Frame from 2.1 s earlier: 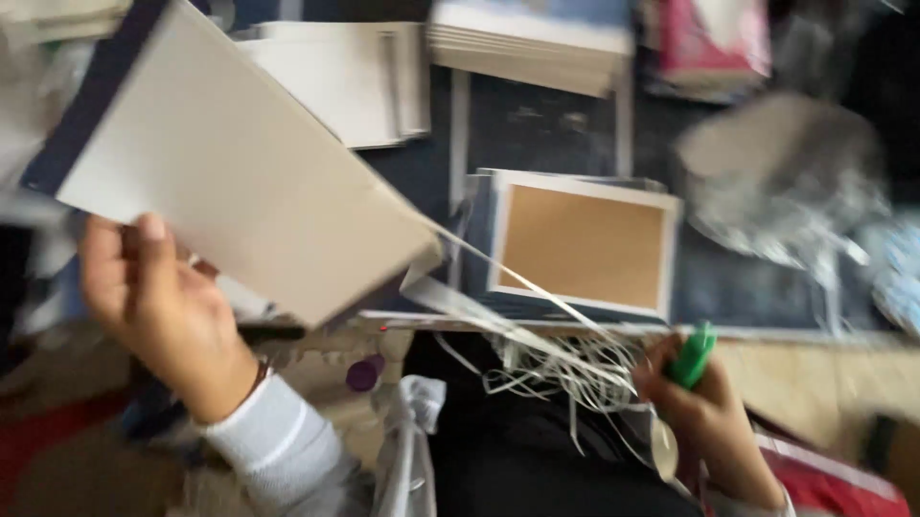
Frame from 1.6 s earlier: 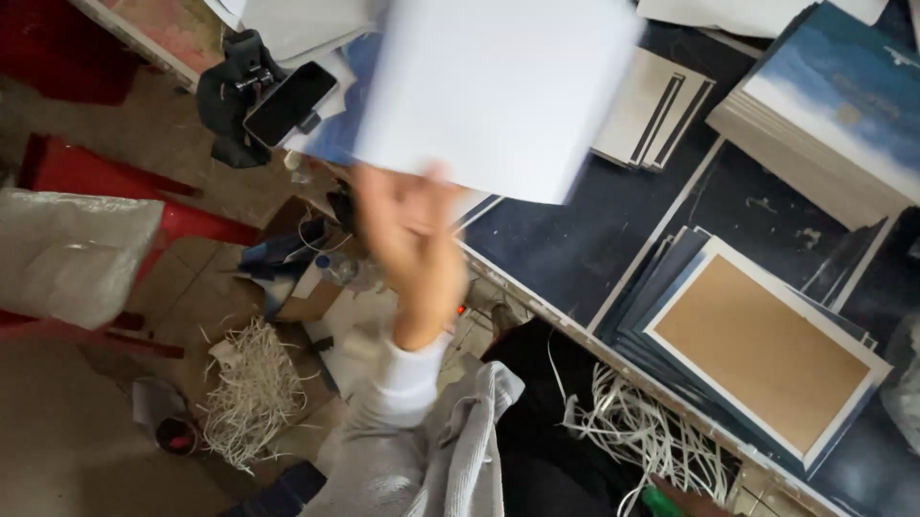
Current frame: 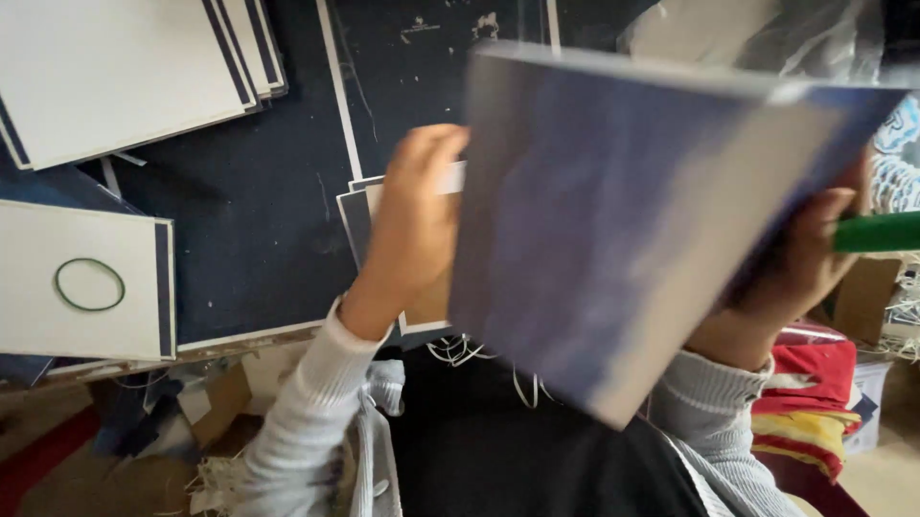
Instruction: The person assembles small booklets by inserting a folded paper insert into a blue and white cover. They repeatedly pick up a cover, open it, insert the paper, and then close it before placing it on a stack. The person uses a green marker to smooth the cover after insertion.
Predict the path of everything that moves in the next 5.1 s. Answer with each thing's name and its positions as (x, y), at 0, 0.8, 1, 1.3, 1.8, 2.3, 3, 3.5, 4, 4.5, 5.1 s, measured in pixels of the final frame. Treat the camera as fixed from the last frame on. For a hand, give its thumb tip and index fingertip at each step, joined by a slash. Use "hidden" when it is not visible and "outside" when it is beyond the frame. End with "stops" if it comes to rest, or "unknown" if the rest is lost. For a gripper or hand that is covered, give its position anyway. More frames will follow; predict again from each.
green marker-like tool: (877, 233) (627, 283) (612, 267) (609, 265) (614, 262) (615, 259) (633, 256) (620, 255) (608, 236) (581, 230) (656, 237)
blue and white folded insert: (647, 223) (481, 260) (475, 256) (472, 263) (472, 258) (479, 245) (491, 244) (486, 241) (476, 234) (469, 240) (468, 238)
left hand: (434, 201)/(464, 142) (385, 279)/(368, 301) (382, 282)/(359, 302) (372, 294)/(347, 312) (377, 284)/(358, 307) (391, 264)/(372, 282) (398, 236)/(380, 268) (405, 246)/(383, 269) (393, 237)/(370, 274) (389, 242)/(358, 279) (383, 245)/(356, 289)
right hand: (838, 191)/(866, 148) (594, 235)/(616, 199) (585, 228)/(602, 189) (579, 227)/(597, 190) (581, 226)/(596, 188) (583, 224)/(595, 190) (591, 222)/(604, 192) (591, 221)/(597, 189) (580, 209)/(585, 175) (570, 218)/(569, 170) (584, 264)/(597, 259)

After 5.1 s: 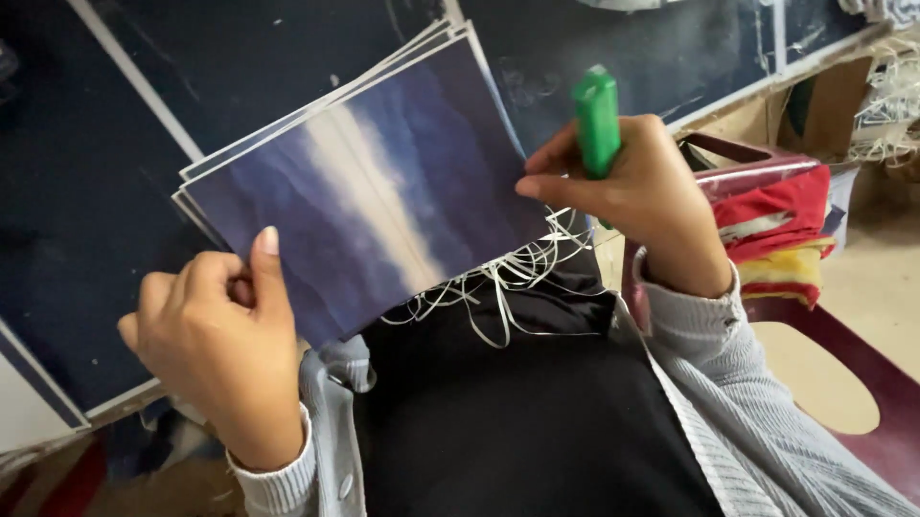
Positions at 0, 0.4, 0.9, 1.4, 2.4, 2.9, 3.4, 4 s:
green marker-like tool: (598, 129) (563, 152) (504, 122) (282, 283) (419, 235) (406, 210) (820, 2) (377, 18)
blue and white folded insert: (367, 194) (371, 192) (366, 201) (353, 189) (344, 205) (322, 237) (363, 199) (361, 205)
left hand: (267, 230)/(253, 293) (268, 229)/(252, 291) (272, 233)/(251, 299) (331, 322)/(280, 353) (280, 325)/(239, 317) (288, 330)/(251, 329) (288, 324)/(267, 326) (300, 312)/(231, 316)
right hand: (517, 187)/(533, 175) (509, 188)/(565, 180) (545, 108)/(462, 112) (294, 257)/(211, 286) (399, 288)/(428, 179) (389, 268)/(428, 155) (656, 74)/(794, 16) (418, 89)/(371, 22)

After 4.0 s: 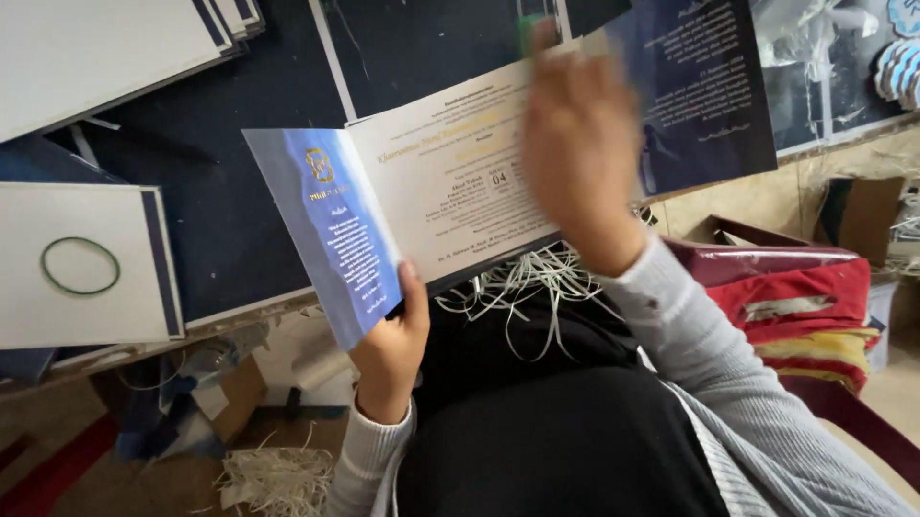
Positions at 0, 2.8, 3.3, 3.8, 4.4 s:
green marker-like tool: (532, 40) (447, 173) (697, 145) (530, 207) (517, 193)
blue and white folded insert: (489, 172) (512, 171) (512, 171) hidden hidden
blue and white folded insert: (98, 55) (98, 55) (98, 55) (98, 55) (81, 3)
blue cover with brown inside: hidden hidden outside (521, 173) (505, 154)
right hand: (544, 98)/(528, 41) (478, 193)/(444, 147) (713, 160)/(689, 106) (524, 225)/(521, 177) (500, 204)/(501, 158)

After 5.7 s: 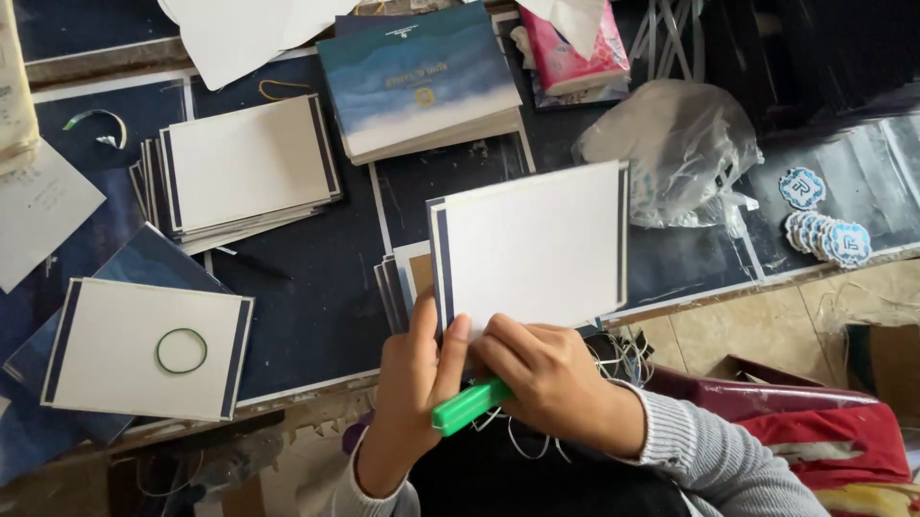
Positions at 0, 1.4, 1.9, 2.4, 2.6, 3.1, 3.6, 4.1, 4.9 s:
green marker-like tool: (471, 405) (627, 412) (682, 342) (752, 254) (755, 273) (694, 322) (584, 292) (572, 274) (576, 270)
blue and white folded insert: (529, 247) (315, 336) (696, 214) (572, 336) (619, 348) (500, 326) (473, 275) (473, 267) (474, 252)
left hand: (465, 326)/(463, 301) (333, 378)/(347, 400) (446, 357)/(456, 337) (470, 302)/(465, 265) (503, 331)/(495, 280) (405, 389)/(394, 374) (403, 351)/(381, 362) (395, 352)/(373, 368) (404, 323)/(386, 335)
right hand: (492, 357)/(484, 359) (613, 464)/(590, 417) (808, 252)/(805, 281) (687, 250)/(707, 198) (712, 276)/(723, 215) (616, 311)/(644, 266) (557, 275)/(568, 243) (551, 262)/(555, 231) (551, 261)/(557, 231)

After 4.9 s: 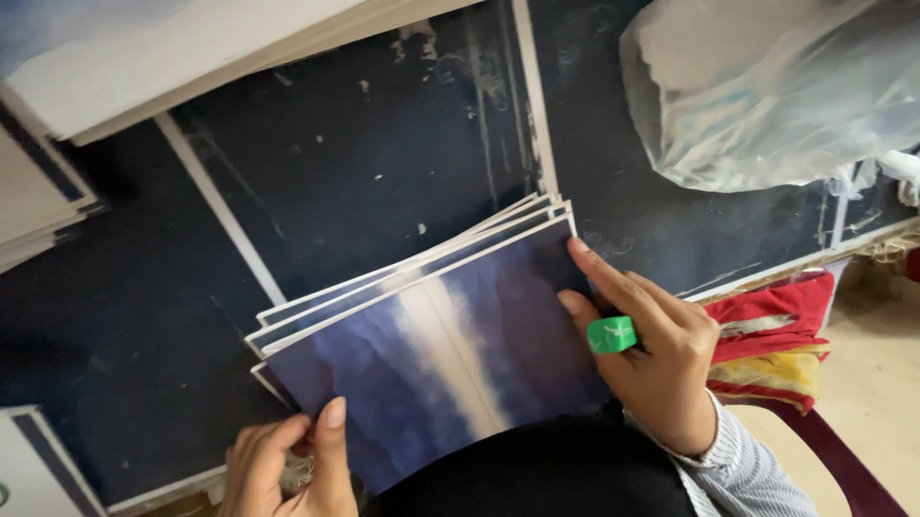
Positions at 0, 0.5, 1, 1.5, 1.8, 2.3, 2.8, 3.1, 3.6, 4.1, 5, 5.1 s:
green marker-like tool: (612, 335) (631, 317) (624, 320) (609, 323) (612, 317) (613, 293) (686, 319) (682, 319) (601, 350) (534, 388) outside outside
blue and white folded insert: (443, 352) (435, 377) (433, 381) (441, 371) (447, 374) (471, 402) (469, 399) (469, 391) (463, 384) (453, 395) (442, 433) (442, 433)
left hand: (337, 402)/(312, 426) (322, 405)/(323, 431) (326, 400)/(324, 430) (333, 387)/(328, 423) (341, 386)/(330, 421) (399, 413)/(319, 423) (390, 396)/(310, 415) (389, 397)/(311, 411) (400, 404)/(308, 414) (404, 405)/(322, 441) outside/(267, 504) (404, 502)/(341, 441)
right hand: (565, 293)/(581, 249) (575, 282)/(591, 246) (575, 285)/(589, 251) (568, 292)/(581, 249) (572, 291)/(585, 249) (575, 303)/(584, 247) (605, 368)/(614, 332) (601, 362)/(616, 351) (602, 331)/(587, 333) (548, 360)/(505, 366) (429, 495)/outside (487, 503)/outside

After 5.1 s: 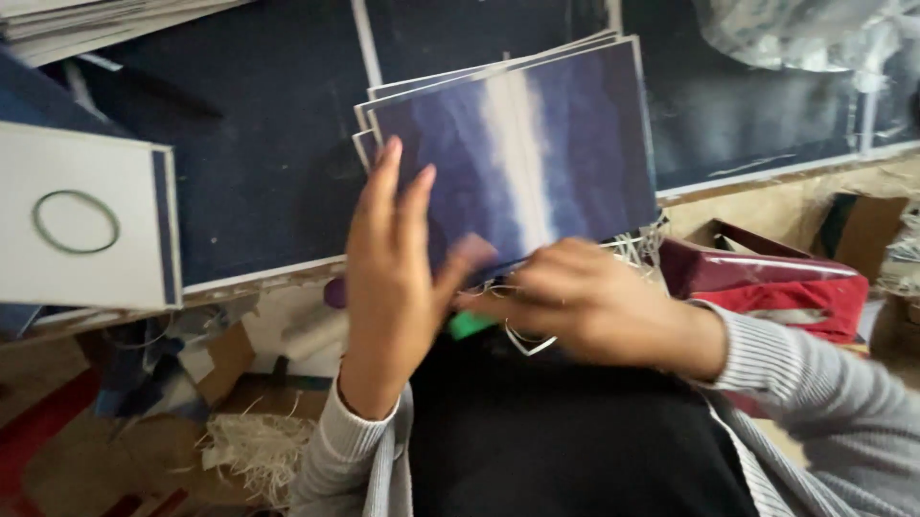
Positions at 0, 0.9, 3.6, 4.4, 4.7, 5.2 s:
green marker-like tool: (479, 319) (607, 126) (593, 223) (548, 177) (541, 182) (517, 263)
blue and white folded insert: (513, 158) (491, 176) (538, 148) hidden hidden hidden
blue cover with brown inside: hidden hidden outside (533, 163) stops
left hand: (465, 247)/(421, 174) (408, 264)/(368, 246) outside outside outside (352, 201)/(351, 178)
right hand: (531, 292)/(482, 295) (636, 185)/(663, 98) (635, 247)/(602, 184) (547, 177)/(542, 136) (548, 176)/(543, 139) (474, 216)/(484, 176)

